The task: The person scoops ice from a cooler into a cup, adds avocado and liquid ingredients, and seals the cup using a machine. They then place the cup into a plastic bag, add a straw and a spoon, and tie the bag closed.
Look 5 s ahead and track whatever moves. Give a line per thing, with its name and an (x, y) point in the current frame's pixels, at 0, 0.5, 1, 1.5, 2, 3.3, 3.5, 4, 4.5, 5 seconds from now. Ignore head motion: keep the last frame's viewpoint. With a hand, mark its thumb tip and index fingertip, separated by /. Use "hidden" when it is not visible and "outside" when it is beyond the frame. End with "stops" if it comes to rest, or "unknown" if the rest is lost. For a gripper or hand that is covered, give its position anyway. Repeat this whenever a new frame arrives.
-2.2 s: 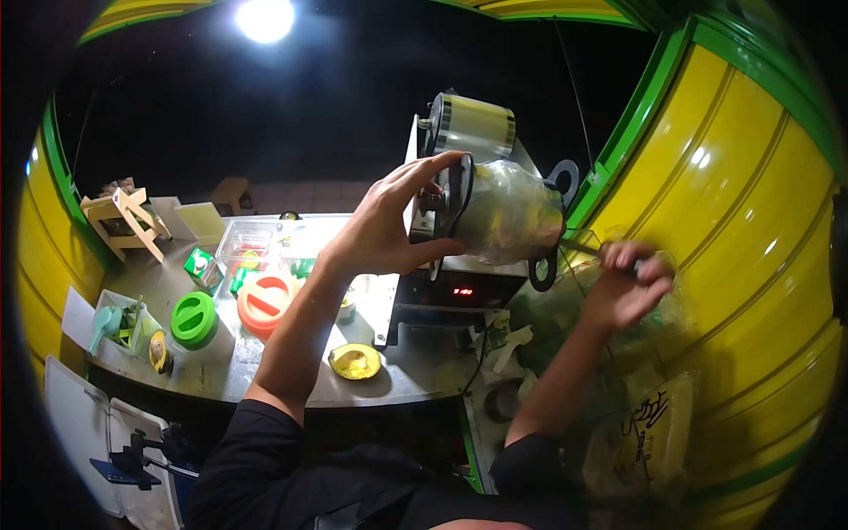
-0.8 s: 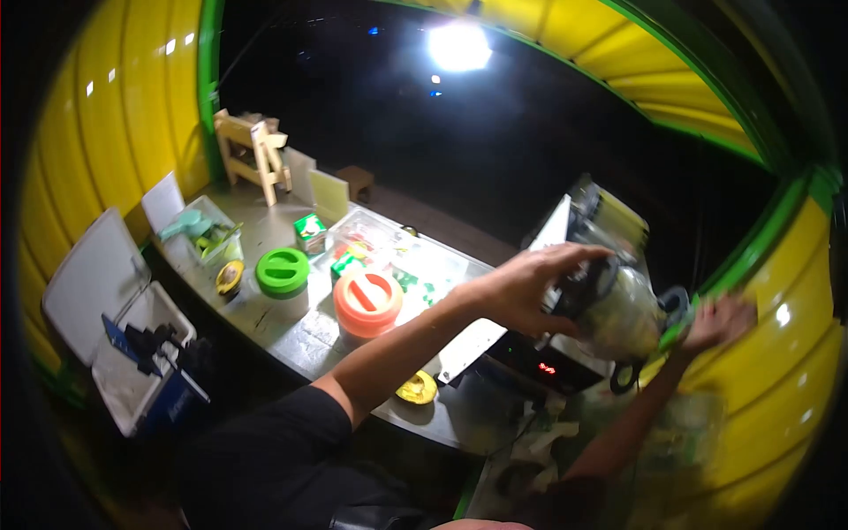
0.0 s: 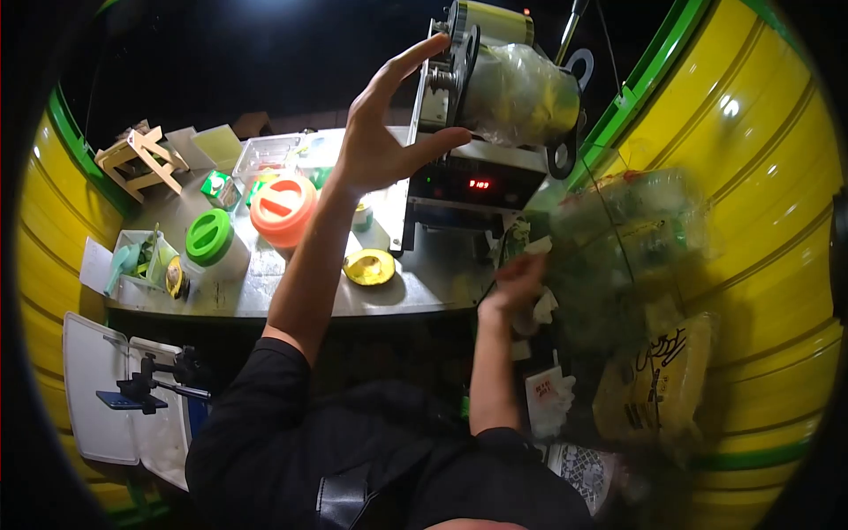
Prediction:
sealed plastic drink cup: hidden hidden (455, 243) (456, 252) (455, 251) (325, 280) (324, 273) stops
sliding metal cup tray of sealer: (457, 219) (453, 234) (450, 271) (451, 276) (439, 264) (439, 264) (439, 264) (439, 264) (453, 268) (454, 234)
left hand: (463, 137)/(439, 46) (437, 314)/(425, 301) (442, 318)/(424, 291) (451, 292)/(445, 265) (441, 272)/(440, 251) (353, 300)/(328, 262) (349, 289)/(322, 256) (350, 291)/(318, 255) (388, 320)/(378, 304) (397, 326)/(393, 305)
right hand: (541, 254)/(522, 255) (477, 257)/(474, 249) (473, 325)/(473, 310) (469, 337)/(479, 326) (435, 270)/(475, 219) (337, 309)/(335, 248) (363, 296)/(363, 264) (385, 304)/(384, 285) (455, 328)/(459, 342) (455, 262)/(458, 285)

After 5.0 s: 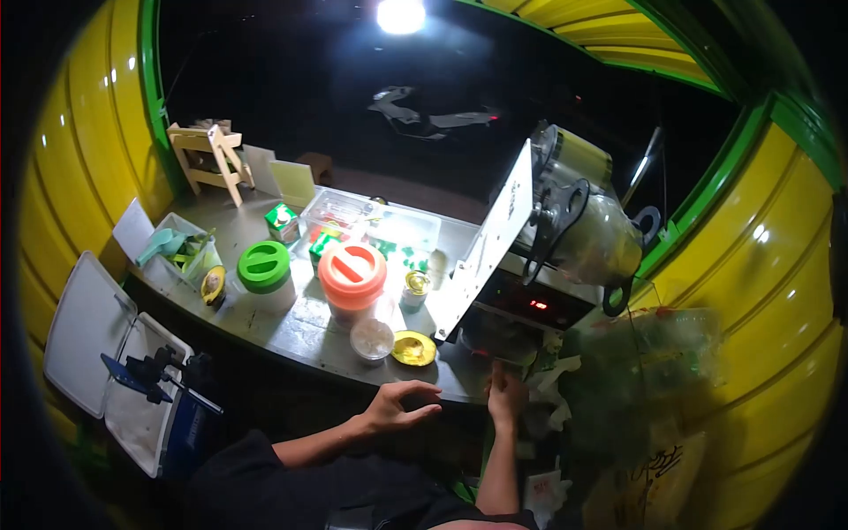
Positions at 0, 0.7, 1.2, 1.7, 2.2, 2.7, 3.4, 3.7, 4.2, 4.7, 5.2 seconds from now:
crumpled white tissue: (559, 491) (559, 491) (559, 491) (559, 491) (559, 491) (556, 494) (565, 444) (561, 442) stops
left hand: (436, 409)/(438, 391) (435, 414)/(438, 390) (498, 456)/(508, 435) (451, 474)/(460, 454) (400, 484)/(407, 466) (516, 517)/(530, 502) (565, 462)/(572, 452) (566, 457)/(575, 443) (537, 510)/(551, 490) (542, 518)/(545, 513) (533, 519)/(545, 507)
right hand: (496, 364)/(492, 384) (498, 417)/(496, 422) (531, 509)/(534, 502) (537, 508)/(540, 499) outside (553, 522)/(563, 518) (570, 477)/(573, 471) (569, 511)/(567, 508) (541, 518)/(544, 523) (562, 521)/(562, 521) (550, 529)/(551, 528)

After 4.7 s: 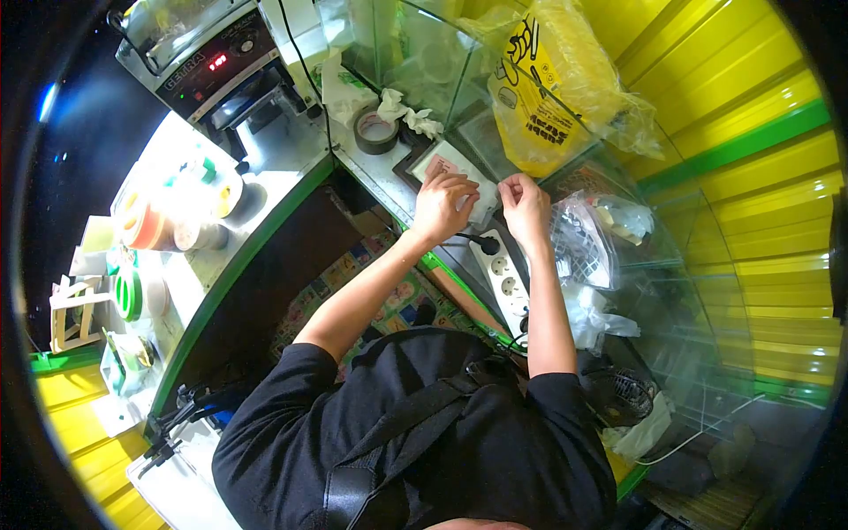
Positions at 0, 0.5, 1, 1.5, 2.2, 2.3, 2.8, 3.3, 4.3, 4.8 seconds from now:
clear plastic carrier bag: hidden hidden hidden hidden (465, 194) (469, 194) (482, 203) (483, 199) (438, 191) (255, 270)
left hand: (476, 203)/(473, 194) (467, 211)/(463, 189) (468, 218)/(462, 191) (465, 215)/(462, 192) (460, 210)/(458, 188) (461, 210)/(460, 188) (471, 212)/(463, 185) (476, 215)/(468, 186) (388, 215)/(408, 184) (241, 306)/(249, 296)
right hand: (500, 188)/(501, 189) (498, 206)/(499, 205) (495, 209)/(499, 205) (495, 211)/(498, 206) (482, 201)/(480, 198) (482, 199)/(481, 196) (509, 189)/(512, 186) (516, 182)/(517, 183) (480, 155)/(472, 151) (261, 211)/(263, 203)

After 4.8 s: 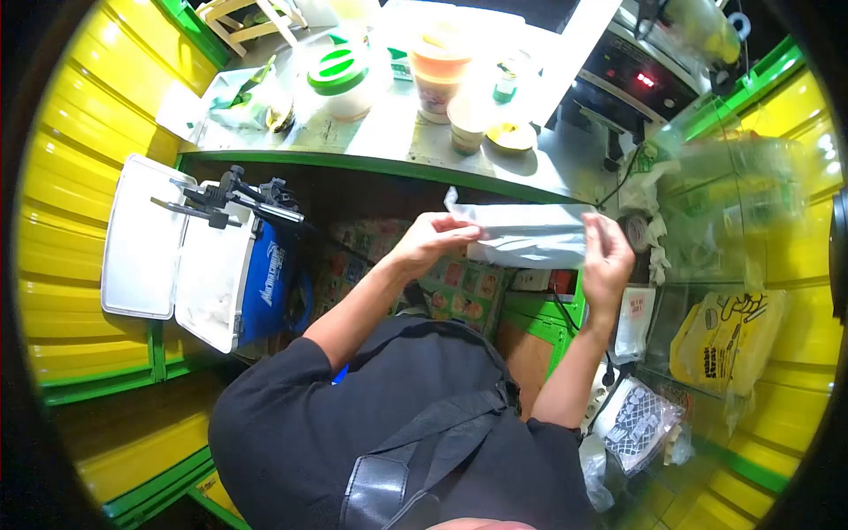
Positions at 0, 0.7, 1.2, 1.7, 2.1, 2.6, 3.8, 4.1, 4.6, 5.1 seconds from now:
sealed plastic drink cup: (468, 123) (468, 123) (468, 123) (468, 123) (468, 123) (467, 118) (445, 100) (415, 114) (388, 106) (393, 103)
clear plastic carrier bag: (527, 235) (391, 184) (403, 152) (391, 151) (395, 136) (413, 131) (417, 121) (396, 136) (390, 113) (392, 115)
left hand: (474, 233)/(481, 232) (367, 187)/(369, 187) (383, 150)/(379, 143) (359, 144)/(367, 135) (357, 130)/(360, 124) (412, 137)/(399, 110) (419, 127)/(406, 89) (410, 148)/(382, 110) (415, 113)/(392, 93) (370, 106)/(372, 106)
right hand: (593, 221)/(593, 214) (393, 167)/(397, 144) (400, 140)/(411, 120) (415, 130)/(411, 135) (452, 95)/(454, 107) (447, 118)/(479, 98) (430, 107)/(460, 85) (398, 101)/(428, 75) (395, 99)/(413, 90) (417, 102)/(416, 112)

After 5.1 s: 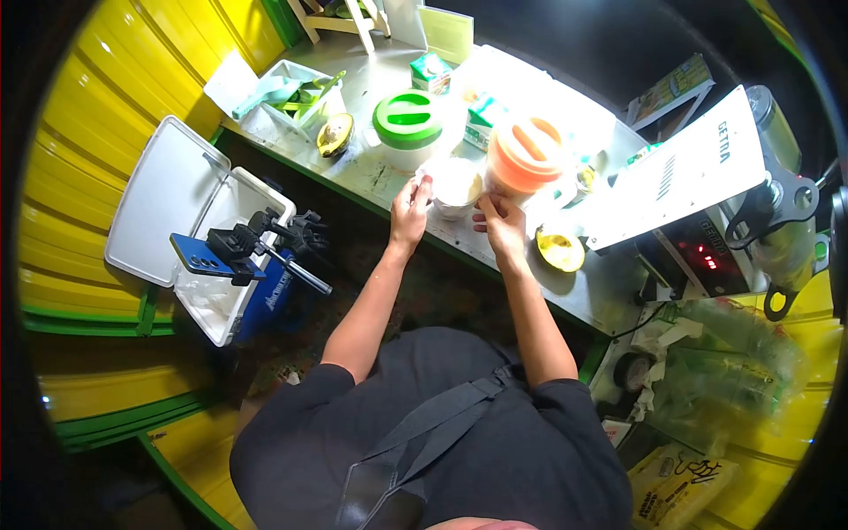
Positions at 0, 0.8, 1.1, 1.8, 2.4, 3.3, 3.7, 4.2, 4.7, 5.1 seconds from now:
clear plastic carrier bag: (452, 192) (457, 190) (461, 189) (459, 182) (477, 224) (477, 224) (477, 224) (477, 224) (477, 224) (466, 206)
white plastic spoon: hidden hidden hidden hidden hidden hidden hidden outside outside (587, 417)
patterned plastic packet of spoons: hidden hidden hidden (574, 526) (574, 526) outside (569, 527) (576, 522) (583, 516) (586, 512)
left hand: (433, 183)/(434, 178) (449, 160)/(453, 158) (450, 162)/(452, 161) (439, 143)/(435, 128) (606, 349)/(617, 327) (573, 509)/(586, 504) (576, 514)/(581, 506) (580, 500)/(585, 492) (573, 502)/(607, 486) (539, 246)/(525, 225)
right hand: (482, 196)/(477, 202) (486, 193)/(494, 194) (495, 201)/(497, 202) (515, 215)/(520, 216) outside outside outside/(581, 529) outside outside (612, 452)/(616, 438)

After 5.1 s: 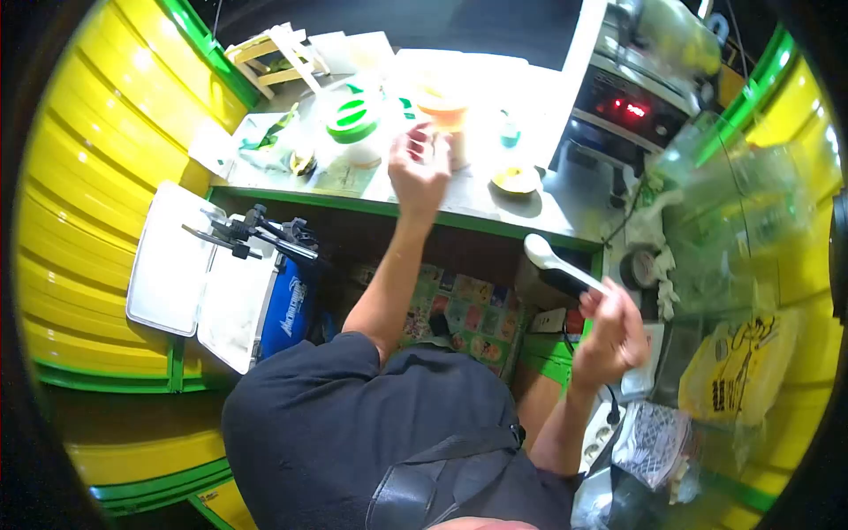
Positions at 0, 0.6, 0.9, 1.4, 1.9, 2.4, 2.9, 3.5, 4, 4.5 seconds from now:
clear plastic carrier bag: (404, 154) (390, 144) (379, 146) (409, 151) (409, 151) (409, 151) (391, 147) (391, 148) (405, 146) (402, 148)
wrapped drinking straw: hidden hidden hidden hidden hidden (779, 407) (400, 91) hidden hidden hidden
left hand: (454, 143)/(437, 133) (374, 122)/(372, 122) (364, 129)/(368, 120) (400, 115)/(386, 108) (516, 157)/(515, 142) (357, 139)/(348, 127) (349, 131)/(342, 127) (382, 135)/(368, 126) (379, 135)/(371, 132) (381, 127)/(384, 125)
right hand: (614, 296)/(611, 280) (393, 114)/(400, 119) (391, 129)/(391, 126) (754, 369)/(759, 368) (755, 431)/(752, 436) unknown

